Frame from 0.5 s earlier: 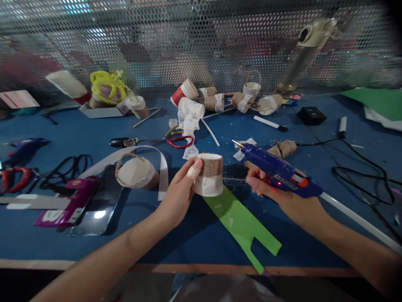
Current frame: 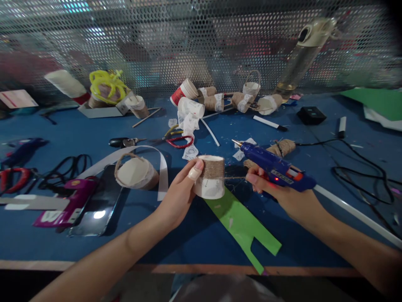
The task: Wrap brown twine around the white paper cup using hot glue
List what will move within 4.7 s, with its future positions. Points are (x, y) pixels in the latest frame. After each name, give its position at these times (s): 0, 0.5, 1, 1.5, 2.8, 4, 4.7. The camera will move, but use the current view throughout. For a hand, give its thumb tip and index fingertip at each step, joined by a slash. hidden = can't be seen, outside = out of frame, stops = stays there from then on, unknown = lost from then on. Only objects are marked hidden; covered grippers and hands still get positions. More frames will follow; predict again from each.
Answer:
white paper cup partly wrapped in twine: (210, 177) (212, 178) (214, 181) (217, 184) (218, 186) (205, 177) (203, 174)
blue hot glue gun: (275, 167) (271, 168) (269, 168) (268, 170) (266, 174) (293, 180) (274, 199)
left hand: (202, 160)/(211, 159) (202, 160)/(213, 161) (203, 162)/(215, 166) (206, 163)/(218, 165) (209, 162)/(221, 163) (194, 157)/(212, 160) (194, 157)/(209, 158)
right hand: (244, 180)/(257, 179) (241, 183)/(256, 180) (243, 183)/(255, 179) (242, 183)/(253, 180) (240, 186)/(253, 179) (253, 182)/(265, 181) (251, 200)/(263, 204)

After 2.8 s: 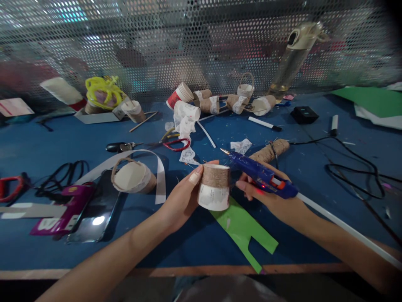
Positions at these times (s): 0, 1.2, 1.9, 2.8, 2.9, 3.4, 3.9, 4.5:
white paper cup partly wrapped in twine: (214, 187) (201, 179) (199, 176) stops
blue hot glue gun: (260, 174) (285, 179) (269, 198) (265, 201) (265, 200) (265, 203) (264, 198) (262, 197)
left hand: (204, 164)/(218, 165) (189, 160)/(207, 162) (189, 160)/(205, 161) (190, 164)/(203, 158) (189, 164)/(202, 158) (196, 165)/(202, 156) (189, 162)/(203, 158) (186, 159)/(200, 155)
right hand: (235, 187)/(248, 180) (248, 182)/(260, 181) (247, 200)/(259, 204) (250, 203)/(267, 207) (250, 201)/(267, 205) (249, 203)/(268, 206) (250, 201)/(267, 203) (250, 199)/(264, 203)

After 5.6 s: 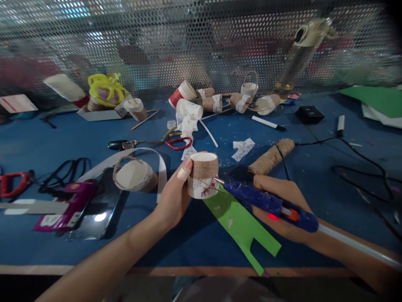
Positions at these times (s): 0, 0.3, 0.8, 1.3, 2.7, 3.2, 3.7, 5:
white paper cup partly wrapped in twine: (203, 175) (201, 175) (205, 176) (209, 177) (212, 184) (214, 185) (217, 187) (223, 193)
blue hot glue gun: (266, 202) (266, 197) (279, 191) (267, 192) (268, 172) (267, 172) (267, 173) (263, 179)
left hand: (190, 157)/(204, 156) (188, 154)/(204, 157) (192, 158)/(206, 158) (203, 164)/(208, 159) (207, 165)/(217, 166) (209, 165)/(221, 171) (210, 168)/(223, 169) (214, 177)/(225, 174)
right hand: (250, 204)/(272, 207) (253, 202)/(267, 205) (250, 195)/(259, 192) (237, 203)/(241, 189) (238, 183)/(254, 184) (240, 183)/(253, 185) (240, 184)/(251, 185) (236, 192)/(253, 188)

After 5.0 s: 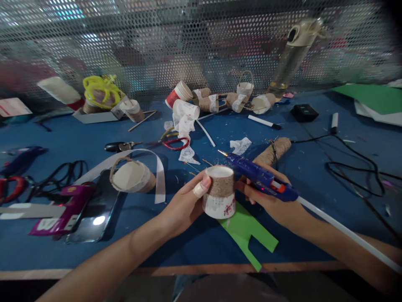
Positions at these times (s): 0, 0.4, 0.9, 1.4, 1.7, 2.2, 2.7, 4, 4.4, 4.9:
white paper cup partly wrapped in twine: (219, 192) (217, 188) (208, 183) (203, 181) (201, 178) (198, 172) (197, 173) (197, 175) (199, 175) (201, 174)
blue hot glue gun: (259, 177) (257, 175) (258, 177) (253, 179) (285, 178) (291, 192) hidden (264, 196) (265, 202) (263, 201)
left hand: (211, 176)/(222, 173) (205, 166)/(220, 166) (201, 166)/(214, 166) (188, 162)/(206, 160) (190, 159)/(206, 160) (184, 156)/(201, 156) (184, 155)/(201, 159) (186, 165)/(200, 158) (189, 165)/(202, 156) (189, 162)/(202, 158)
right hand: (233, 190)/(250, 186) (232, 186)/(247, 182) (235, 189)/(239, 179) (239, 185)/(239, 178) (252, 177)/(261, 175) (251, 191)/(263, 190) unknown

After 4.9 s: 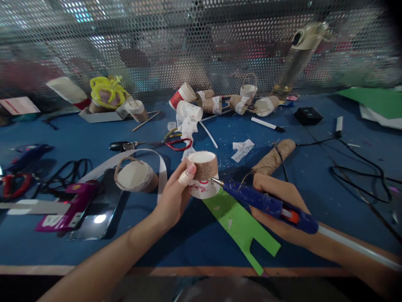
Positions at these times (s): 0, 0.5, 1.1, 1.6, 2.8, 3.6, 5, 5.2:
white paper cup partly wrapped in twine: (203, 174) (201, 175) (201, 176) (202, 176) (201, 177) (201, 177) (209, 179) (209, 180)
blue hot glue gun: (266, 204) (265, 199) (265, 200) (264, 198) (265, 198) (263, 196) (273, 179) (276, 177)
left hand: (192, 163)/(205, 159) (192, 160)/(208, 160) (193, 160)/(207, 159) (192, 157)/(205, 160) (187, 154)/(204, 157) (187, 154)/(205, 157) (207, 165)/(209, 157) (209, 166)/(213, 162)
right hand: (251, 200)/(272, 208) (252, 197)/(270, 205) (250, 199)/(268, 206) (252, 198)/(267, 204) (253, 200)/(268, 205) (251, 200)/(267, 205) (242, 186)/(257, 190) (244, 183)/(257, 186)

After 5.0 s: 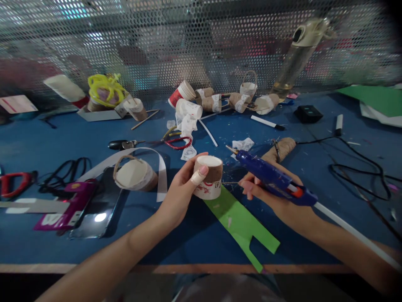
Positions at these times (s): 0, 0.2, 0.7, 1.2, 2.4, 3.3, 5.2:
white paper cup partly wrapped in twine: (209, 177) (209, 179) (212, 183) (216, 186) (223, 191) (220, 188) (197, 168)
blue hot glue gun: (273, 177) (275, 175) (277, 171) (274, 169) (265, 176) (260, 178) (313, 188)
roll of brown twine: (278, 152) (278, 152) (278, 152) (278, 152) (278, 152) (278, 152) (249, 136)
left hand: (207, 164)/(209, 155) (209, 165)/(212, 160) (211, 167)/(216, 166) (212, 169)/(219, 168) (213, 176)/(224, 169) (214, 172)/(224, 169) (184, 154)/(197, 153)
right hand: (241, 184)/(257, 188) (244, 182)/(256, 184) (246, 177)/(259, 183) (245, 177)/(253, 182) (239, 184)/(255, 184) (237, 189)/(245, 184) (266, 207)/(275, 201)

